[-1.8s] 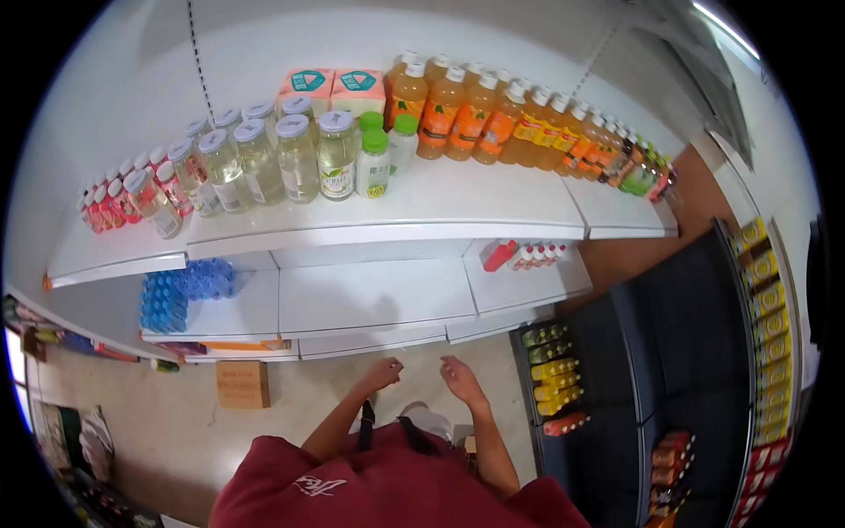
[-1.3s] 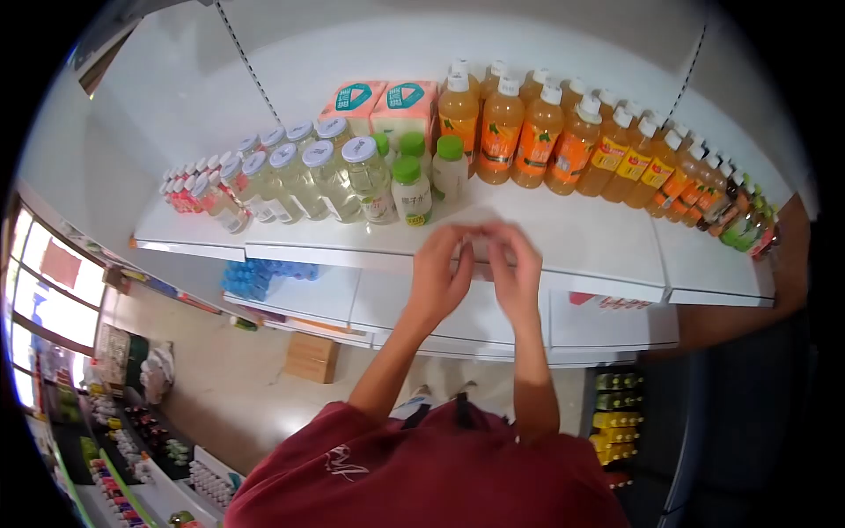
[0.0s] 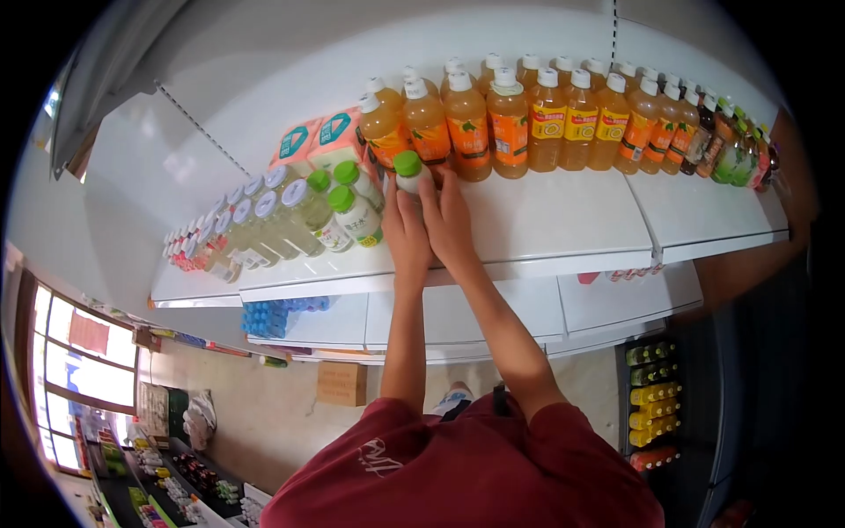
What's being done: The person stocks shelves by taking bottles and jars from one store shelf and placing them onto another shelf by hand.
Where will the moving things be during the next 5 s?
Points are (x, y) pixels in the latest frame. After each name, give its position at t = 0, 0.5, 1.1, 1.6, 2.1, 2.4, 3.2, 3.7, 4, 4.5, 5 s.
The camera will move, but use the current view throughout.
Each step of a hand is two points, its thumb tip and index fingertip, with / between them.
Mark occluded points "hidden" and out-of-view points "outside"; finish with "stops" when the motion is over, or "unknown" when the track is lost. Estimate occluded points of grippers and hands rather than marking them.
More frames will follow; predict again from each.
green-capped coconut water bottle: (413, 182) (414, 192) (469, 276) (382, 328) (248, 445) (219, 507) outside outside outside hidden hidden
left hand: (402, 193)/(403, 173) (398, 193)/(407, 188) (461, 273)/(462, 237) (372, 338)/(361, 294) (229, 469)/(218, 431) (207, 526)/(195, 503) outside outside outside unknown
right hand: (420, 184)/(432, 172) (415, 186)/(426, 177) (486, 262)/(462, 252) (384, 326)/(362, 306) (227, 460)/(227, 439) (204, 523)/(202, 502) outside outside outside unknown

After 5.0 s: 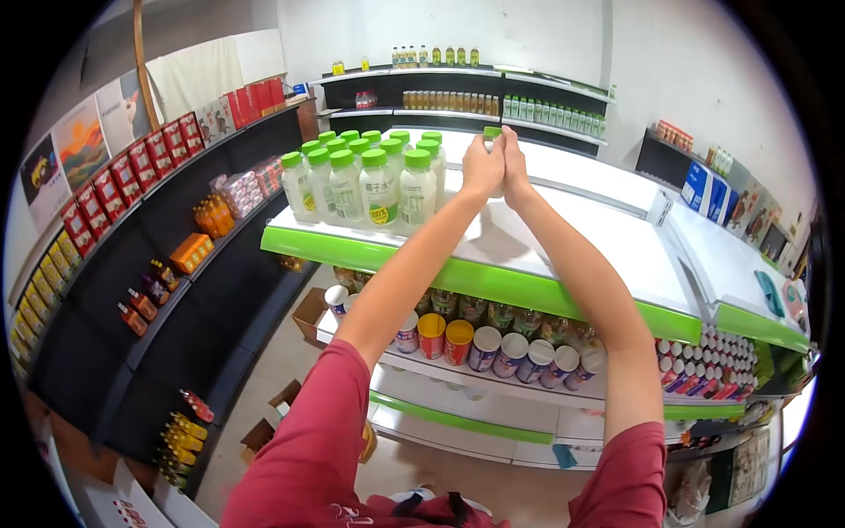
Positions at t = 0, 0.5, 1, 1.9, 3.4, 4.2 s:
green-capped coconut water bottle: (492, 158) (482, 168) (475, 163) (462, 154) stops
left hand: (500, 135)/(490, 136) (496, 152)/(483, 157) (482, 152)/(474, 158) (488, 176)/(461, 136) (478, 177)/(466, 180) (478, 184)/(467, 183)
right hand: (506, 124)/(486, 140) (494, 135)/(478, 153) (477, 144)/(482, 165) (481, 158)/(474, 166) (472, 168)/(462, 182) (479, 169)/(460, 178)

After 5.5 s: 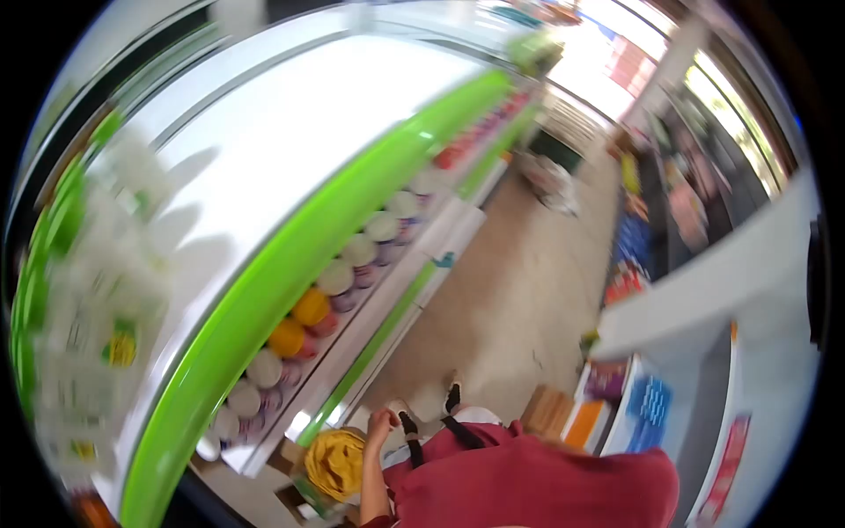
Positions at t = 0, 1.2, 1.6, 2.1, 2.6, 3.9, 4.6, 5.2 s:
left hand: (386, 413)/(395, 419) (513, 501)/(508, 497) outside outside outside unknown
right hand: (530, 427)/(533, 434) outside outside outside unknown

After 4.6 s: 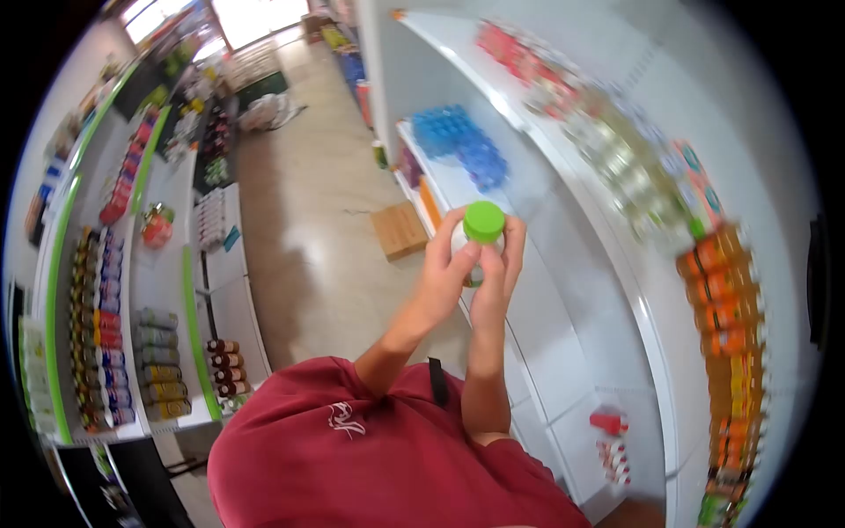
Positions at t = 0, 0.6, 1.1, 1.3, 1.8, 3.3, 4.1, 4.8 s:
green-capped coconut water bottle: (478, 239) (174, 225) (157, 177) (146, 177) (95, 237) (31, 315) (30, 325) (31, 329)
left hand: (476, 243)/(477, 214) (168, 226)/(171, 210) (153, 174)/(151, 174) (142, 173)/(139, 176) (90, 233)/(88, 236) (35, 305)/(27, 321) (34, 302)/(27, 316) (31, 294)/(25, 298)
right hand: (485, 242)/(489, 216) (173, 223)/(178, 211) (155, 170)/(155, 171) (144, 169)/(141, 170) (91, 229)/(89, 232) (22, 315)/(24, 320) (27, 313)/(30, 313) (30, 307)/(31, 312)

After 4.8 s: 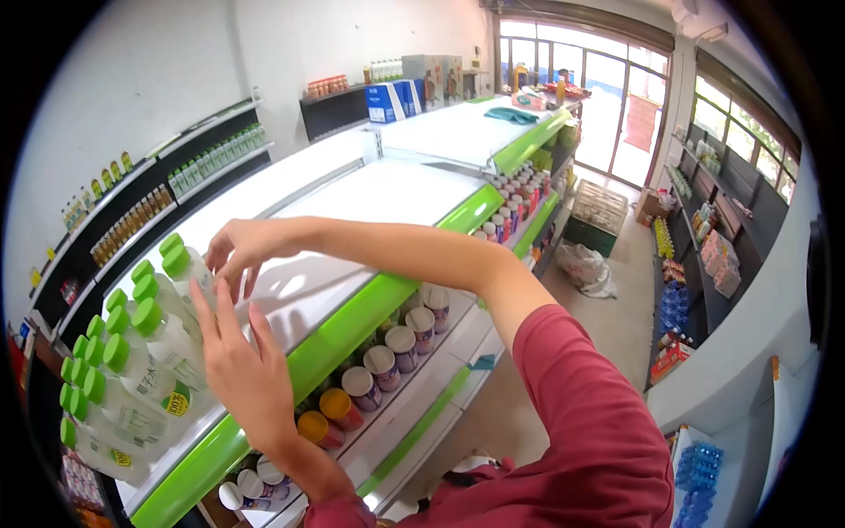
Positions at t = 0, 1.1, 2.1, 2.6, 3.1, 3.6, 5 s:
left hand: (249, 309)/(222, 283) (484, 479)/(479, 483) (559, 495)/(554, 494) (603, 500)/(598, 503) unknown
right hand: (222, 287)/(217, 274) outside outside outside unknown

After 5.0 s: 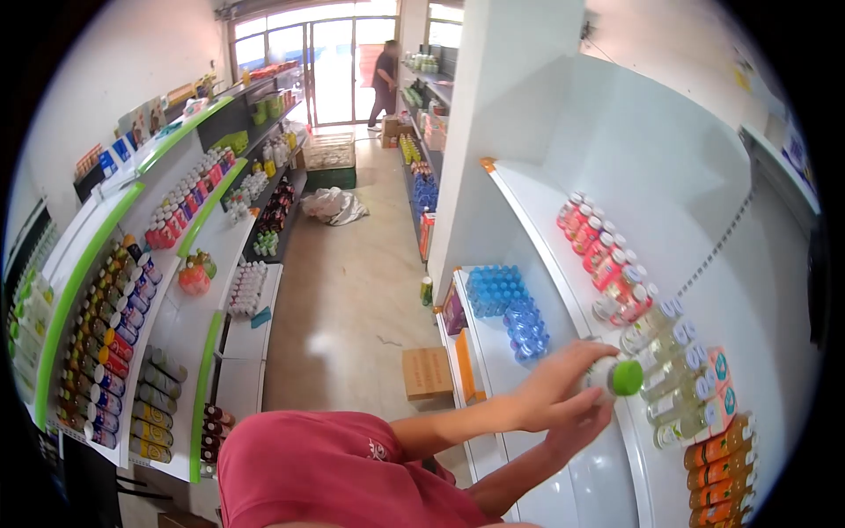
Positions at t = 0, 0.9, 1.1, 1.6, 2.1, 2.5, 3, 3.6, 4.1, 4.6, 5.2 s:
green-capped coconut water bottle: (610, 378) (211, 240) (196, 230) (174, 219) (78, 264) (46, 266) (46, 272) (44, 273) (42, 276) (42, 280) (39, 285)
left hand: (592, 390)/(612, 351) (203, 241)/(196, 226) (192, 230)/(184, 219) (178, 221)/(165, 211) (79, 259)/(69, 261) (46, 266)/(39, 268) (48, 273)/(37, 274) (52, 282)/(37, 279) stops
right hand: (607, 401)/(602, 370) (228, 236)/(221, 236) (212, 226)/(203, 235) (185, 214)/(173, 222) (83, 261)/(73, 266) (48, 260)/(41, 267) (46, 266)/(45, 270) (47, 272)/(45, 264) (48, 277)/(44, 267) stops

